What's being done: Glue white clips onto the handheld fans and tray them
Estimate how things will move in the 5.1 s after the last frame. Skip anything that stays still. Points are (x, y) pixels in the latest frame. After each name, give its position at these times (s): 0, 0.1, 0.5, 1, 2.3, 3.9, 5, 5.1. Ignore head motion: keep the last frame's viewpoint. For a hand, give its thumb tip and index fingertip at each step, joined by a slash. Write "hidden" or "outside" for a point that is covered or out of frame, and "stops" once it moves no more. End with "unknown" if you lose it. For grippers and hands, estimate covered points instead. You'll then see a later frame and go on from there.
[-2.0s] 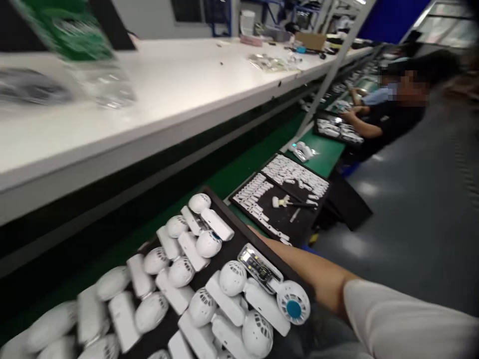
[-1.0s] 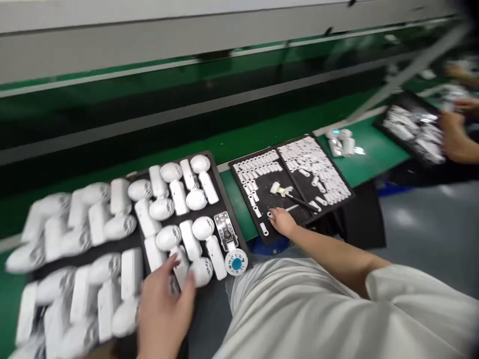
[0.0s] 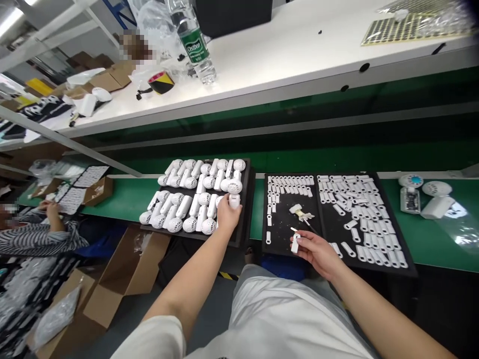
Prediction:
white handheld fan: (234, 193) (243, 192) (259, 211) (273, 210) (279, 245) (303, 193) stops
white handheld fan: (237, 233) (237, 233) (237, 233) (237, 233) (237, 233) hidden (286, 216) (287, 217)
white plastic clip: (295, 243) (295, 242) (280, 227) (278, 224) (279, 257) hidden hidden hidden
white plastic clip: hidden hidden hidden hidden hidden (275, 226) (291, 229) (291, 229)
left hand: (240, 205)/(230, 193) (242, 204)/(236, 195) (256, 214)/(257, 206) (282, 237)/(271, 209) (285, 272)/(278, 242) unknown
right hand: (294, 239)/(296, 234) (296, 238)/(298, 234) (278, 229)/(284, 221) (283, 225)/(282, 216) unknown

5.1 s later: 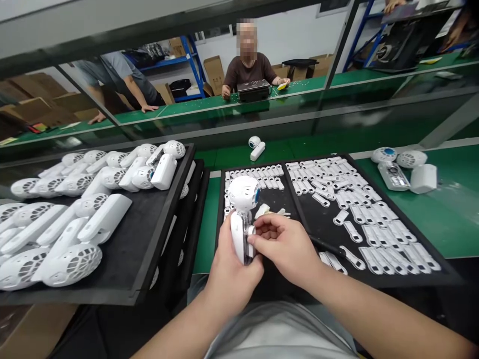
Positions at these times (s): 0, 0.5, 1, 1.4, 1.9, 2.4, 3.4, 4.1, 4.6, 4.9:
white handheld fan: (242, 217) (204, 220) (211, 217) (208, 221) (235, 148) stops
white handheld fan: (168, 164) (168, 164) (168, 164) (168, 164) (167, 167) (161, 167) (250, 211) (212, 212) (225, 203) (220, 208)
padded mallet with black handle: (288, 220) (284, 222) (286, 259) (288, 249) (288, 219) (288, 219) (288, 219) (287, 220) (280, 241) (273, 260)
white plastic clip: (251, 241) (218, 231) (228, 235) (219, 230) hidden hidden hidden hidden hidden hidden
white plastic clip: hidden hidden hidden hidden hidden (235, 228) (262, 235) (217, 223) (229, 225) (223, 224)
left hand: (259, 251)/(236, 212) (229, 248)/(222, 223) (238, 257)/(228, 218) (234, 238)/(224, 224) (190, 151)/(173, 136) (161, 187)/(157, 178) (268, 247)/(247, 211) (226, 238)/(221, 213) (240, 246)/(231, 214) (226, 227)/(226, 217)
right hand: (247, 239)/(249, 231) (288, 228)/(289, 233) (279, 266)/(276, 277) (289, 253)/(296, 266) (247, 214)/(236, 209) (246, 225)/(241, 225) (261, 235)/(266, 228) (297, 227)/(298, 231) unknown

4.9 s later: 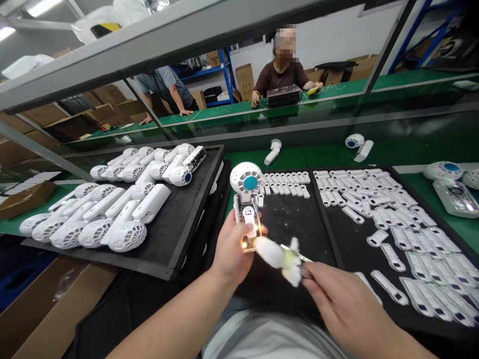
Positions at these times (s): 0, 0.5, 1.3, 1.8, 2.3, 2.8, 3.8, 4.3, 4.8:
white handheld fan: (249, 205) (250, 211) (258, 130) (285, 154) stops
white handheld fan: (187, 168) (187, 168) (187, 166) (187, 165) (189, 176) (270, 208) (246, 206) (236, 208) (321, 143)
padded mallet with black handle: (298, 266) (309, 240) (305, 244) (305, 244) (305, 244) (300, 245) (284, 246) (307, 255) (299, 240)
white plastic clip: (250, 221) (251, 229) (253, 138) hidden hidden hidden hidden hidden hidden
white plastic clip: hidden hidden hidden (261, 211) (279, 218) (278, 236) (251, 225) (238, 219) hidden
left hand: (254, 224)/(252, 215) (258, 230)/(255, 219) (257, 123)/(252, 129) (187, 185)/(175, 174) (197, 191)/(190, 183) (292, 257)/(266, 202) (263, 248)/(253, 215) (246, 208)/(243, 206) (209, 153)/(198, 140)
right hand: (316, 278)/(312, 288) (316, 251)/(320, 255) (278, 206)/(270, 197) (267, 210)/(260, 206) (284, 218)/(279, 208) (275, 234)/(279, 224) (311, 261)/(297, 265) (310, 255)/(308, 260) (280, 209)/(271, 201)

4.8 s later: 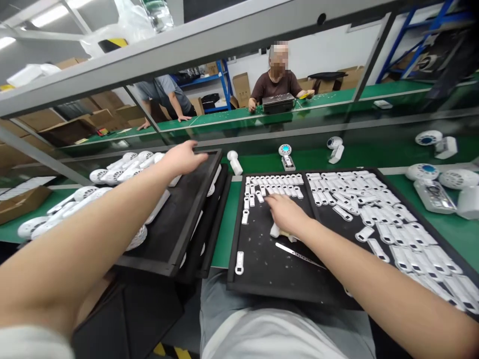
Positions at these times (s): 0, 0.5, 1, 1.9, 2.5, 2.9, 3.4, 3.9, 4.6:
white handheld fan: (137, 235) (133, 222) (172, 211) (267, 227) (237, 214) (242, 210) (234, 212) (249, 213) (232, 162)
padded mallet with black handle: (293, 237) (293, 237) (293, 237) (293, 237) (301, 238) (325, 270) (313, 238) (290, 249) (314, 233)
white plastic clip: hidden (261, 216) (281, 224) (277, 245) (242, 229) (246, 231) (239, 228) (253, 234) hidden
left hand: (207, 157)/(197, 145) (144, 238)/(122, 227) (179, 228)/(172, 212) (271, 243)/(260, 220) (252, 246)/(243, 216) (260, 248)/(249, 216) (245, 221)/(243, 216) (269, 245)/(255, 222) (227, 156)/(219, 148)
right hand: (275, 210)/(266, 202) (268, 217)/(265, 215) (282, 226)/(282, 222) (275, 242)/(276, 233) (301, 240)/(304, 240) (291, 260)/(284, 271) (315, 247)/(322, 258) (302, 256)/(300, 268) (277, 237)/(266, 229)

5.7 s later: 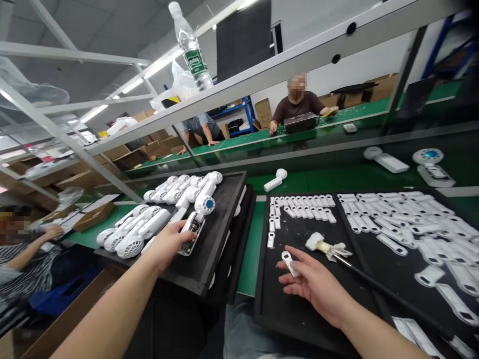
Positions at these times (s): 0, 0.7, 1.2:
white handheld fan: (196, 221) (296, 237) (285, 234)
white plastic clip: (290, 263) (301, 262) (318, 261)
left hand: (200, 234)/(197, 231) (310, 285)/(282, 230) (299, 275)/(282, 235)
right hand: (290, 261)/(286, 249) (299, 260)/(299, 249) (311, 265)/(303, 255)

